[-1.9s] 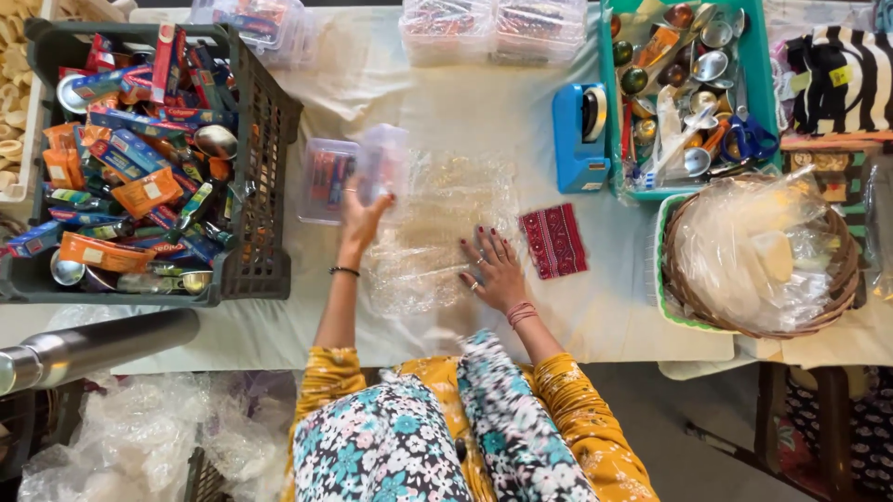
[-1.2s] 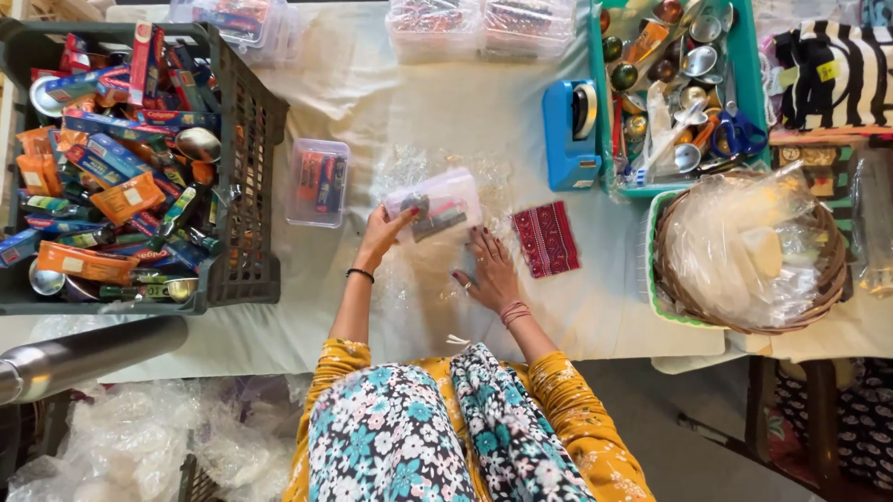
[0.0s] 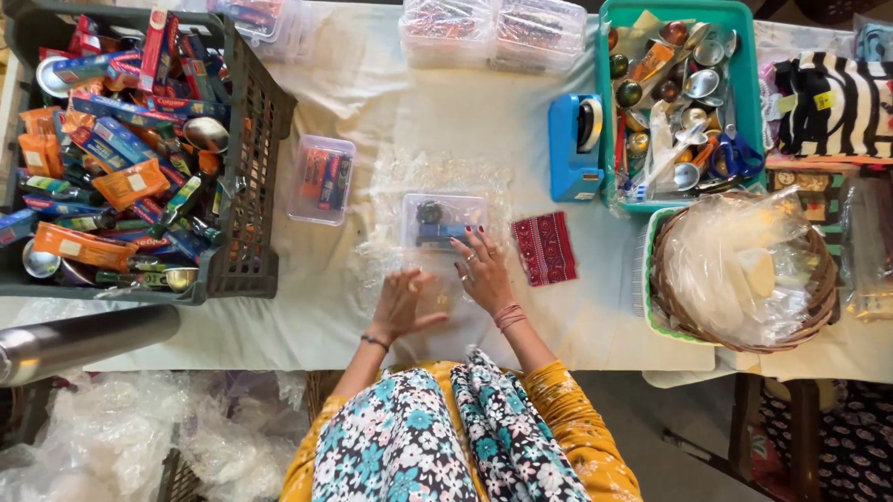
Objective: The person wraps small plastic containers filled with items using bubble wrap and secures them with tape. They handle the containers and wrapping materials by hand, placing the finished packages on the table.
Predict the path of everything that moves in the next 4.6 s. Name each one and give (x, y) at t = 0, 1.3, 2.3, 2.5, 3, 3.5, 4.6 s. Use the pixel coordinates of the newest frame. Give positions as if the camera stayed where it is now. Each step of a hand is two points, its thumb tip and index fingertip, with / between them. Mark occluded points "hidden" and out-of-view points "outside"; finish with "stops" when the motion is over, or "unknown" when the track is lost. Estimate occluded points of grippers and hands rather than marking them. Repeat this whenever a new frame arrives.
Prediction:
clear plastic box with toiletries and small metal cup: (445, 222) (441, 245) (431, 248) (433, 249) (443, 255) (446, 259) (452, 259)
bubble wrap sheet: (435, 244) (426, 233) (409, 239) (418, 250) (435, 252) (437, 256) (451, 255)
left hand: (444, 307)/(423, 273) (428, 233)/(427, 219) (445, 267)/(446, 242) (447, 266)/(448, 240) (442, 261)/(430, 242) (436, 267)/(441, 238) (431, 241)/(429, 216)
right hand: (460, 263)/(454, 239) (490, 235)/(504, 217) (441, 207)/(452, 179) (447, 219)/(447, 216) (462, 259)/(451, 240) (448, 290)/(442, 254) (456, 285)/(476, 271)

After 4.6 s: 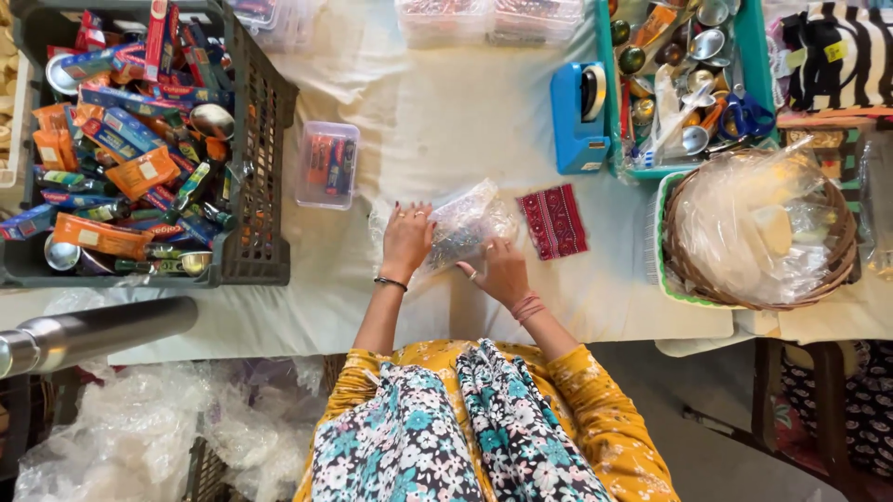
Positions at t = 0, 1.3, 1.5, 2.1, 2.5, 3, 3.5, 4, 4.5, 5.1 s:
clear plastic box with toiletries and small metal cup: (453, 237) (461, 229) (461, 228) (457, 226) (454, 224) (462, 225) (460, 226) (460, 225) (467, 217) (463, 216)
bubble wrap sheet: (452, 231) (461, 232) (461, 231) (457, 235) (457, 232) (462, 235) (461, 237) (460, 235) (469, 224) (464, 223)
left hand: (432, 221)/(428, 196) (459, 211)/(462, 200) (455, 210)/(459, 200) (442, 216)/(438, 203) (453, 205)/(439, 177) (452, 207)/(457, 200) (458, 209)/(461, 197) (445, 216)/(458, 199) (458, 230)/(460, 203) (457, 230)/(457, 202)
right hand: (460, 262)/(478, 247) (486, 212)/(487, 201) (479, 219)/(476, 207) (466, 199)/(470, 195) (466, 199)/(470, 198) (464, 209)/(471, 204) (472, 205)/(473, 196) (471, 227)/(467, 207) (591, 153)/(605, 135) (596, 125)/(595, 129)

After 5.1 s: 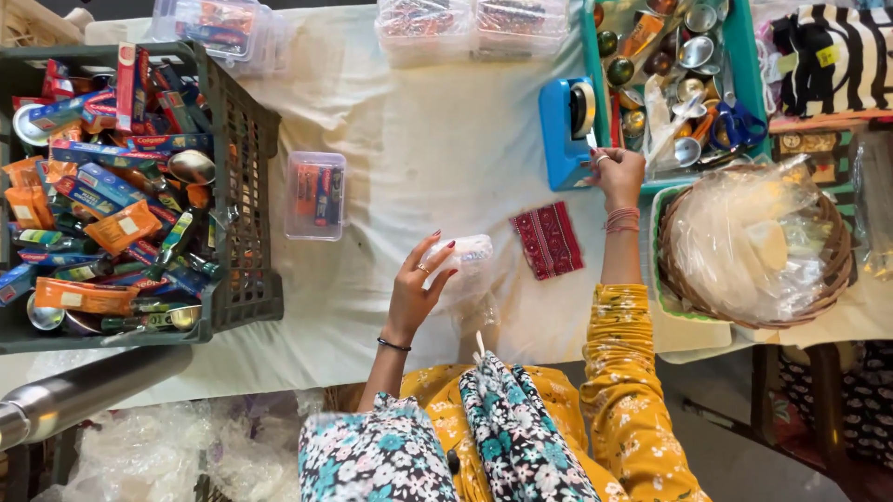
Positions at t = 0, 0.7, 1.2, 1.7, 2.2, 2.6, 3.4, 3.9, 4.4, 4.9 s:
clear plastic box with toiletries and small metal cup: (460, 259) (460, 268) (461, 276) (458, 285) (425, 262) (437, 266) (454, 273) (459, 268) (468, 268) (470, 266)
bubble wrap sheet: (462, 266) (462, 277) (463, 280) (460, 290) (426, 271) (450, 251) (454, 264) (457, 254) (467, 257) (469, 255)
left hand: (454, 273)/(453, 246) (455, 283)/(451, 257) (457, 295)/(447, 273) (460, 300)/(456, 272) (420, 262)/(385, 236) (421, 307)/(407, 280) (450, 251)/(450, 252) (467, 249)/(451, 217) (459, 250)/(468, 240) (464, 255)/(462, 241)
right hand: (594, 150)/(593, 154) (525, 220)/(519, 217) (460, 274)/(463, 268) (461, 279)/(485, 267) (472, 295)/(477, 290) (466, 277)/(467, 261) (484, 263)/(474, 243) (479, 252)/(485, 248) (478, 251)/(481, 232) (485, 232)/(487, 229)

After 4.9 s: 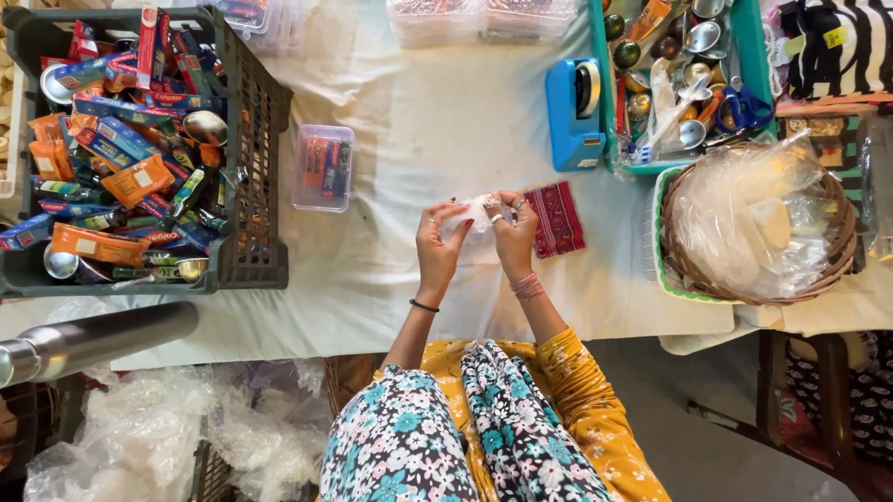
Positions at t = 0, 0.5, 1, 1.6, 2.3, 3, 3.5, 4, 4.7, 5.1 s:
clear plastic box with toiletries and small metal cup: (474, 234) (472, 232) (477, 234) (475, 234) (477, 227) (469, 233) (477, 206) (476, 197) stops
bubble wrap sheet: (474, 223) (472, 224) (476, 230) (475, 231) (477, 224) (469, 230) (477, 203) (476, 194) stops
left hand: (469, 222)/(468, 208) (464, 209)/(463, 202) (467, 218)/(474, 213) (476, 220)/(478, 208) (468, 236)/(469, 194) (458, 219)/(460, 206) (461, 217)/(465, 198) (466, 209)/(468, 188) (469, 215)/(470, 194) (471, 214)/(473, 194)
right hand: (490, 201)/(492, 198) (482, 227)/(477, 213) (490, 212)/(486, 206) (491, 221)/(482, 208) (486, 230)/(480, 214) (481, 235)/(474, 211) (486, 212)/(477, 195) (483, 207)/(477, 193) (599, 127)/(599, 128) (609, 133)/(604, 136)

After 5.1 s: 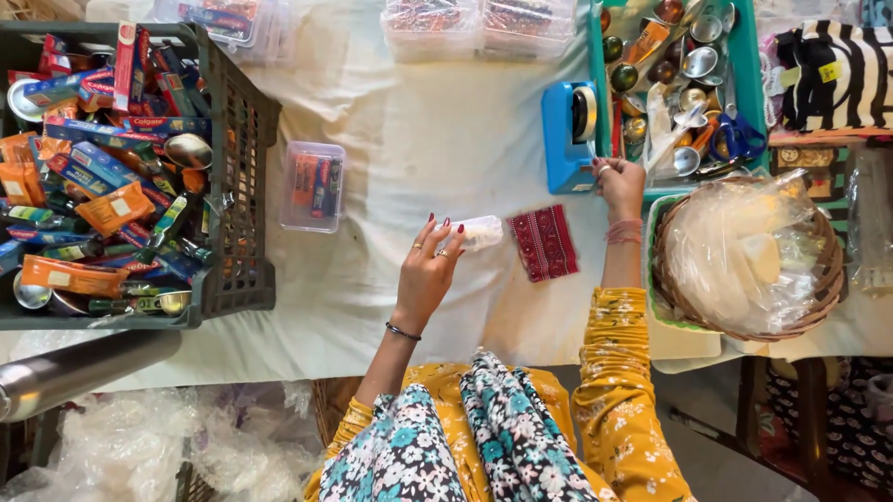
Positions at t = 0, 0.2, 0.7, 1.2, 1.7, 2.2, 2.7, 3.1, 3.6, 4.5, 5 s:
clear plastic box with toiletries and small metal cup: (472, 234) (472, 237) (471, 237) (471, 240) (470, 239) (474, 237) (452, 219) (464, 224) (408, 202) (335, 26) (336, 25)
bubble wrap sheet: (472, 234) (472, 237) (471, 237) (471, 240) (470, 239) (474, 237) (452, 219) (464, 224) (408, 202) (335, 26) (336, 25)
left hand: (460, 250)/(462, 231) (461, 250)/(464, 232) (463, 254)/(463, 236) (461, 260)/(461, 241) (459, 258)/(465, 231) (466, 262)/(469, 230) (466, 264)/(452, 238) (462, 274)/(435, 251) (414, 230)/(414, 230) (345, 42)/(334, 49) (348, 40)/(302, 56)
right hand: (601, 160)/(596, 162) (587, 190)/(583, 191) (511, 232)/(506, 229) (473, 241)/(494, 220) (469, 241)/(497, 236) (481, 247)/(503, 240) (496, 242)/(503, 226) (498, 251)/(494, 247) (499, 245)/(486, 246) (502, 254)/(491, 256) (501, 252)/(489, 255)

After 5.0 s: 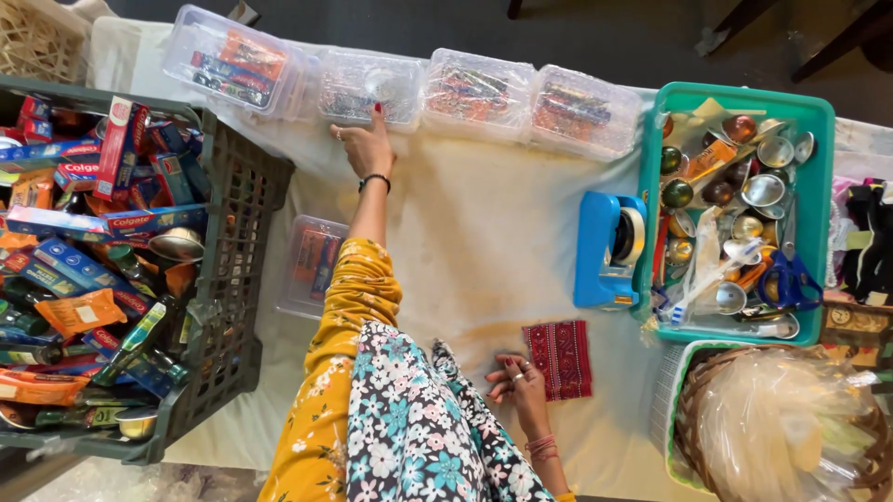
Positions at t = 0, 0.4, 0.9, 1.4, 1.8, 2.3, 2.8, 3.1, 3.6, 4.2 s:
clear plastic box with orange and blue packets: (314, 265) (314, 265) (325, 256) (338, 274) (451, 341) (436, 341) (436, 341) (445, 341) (455, 348) (428, 368)
left hand: (381, 108)/(328, 118) (414, 150)/(411, 102) (371, 286)/(314, 248) (365, 323)/(306, 289) (437, 404)/(424, 360) (236, 401)/(213, 390) (120, 382)/(66, 379) (181, 485)/(149, 489) (281, 486)/(262, 487) (232, 498)/(207, 497)
right hand: (512, 361)/(499, 358) (509, 353)/(499, 350) (511, 354)/(500, 351) (499, 352)/(492, 346) (491, 360)/(482, 349) (480, 360)/(480, 353) (483, 351)/(485, 341) (478, 354)/(493, 334) (487, 358)/(503, 342) (428, 394)/(471, 375)

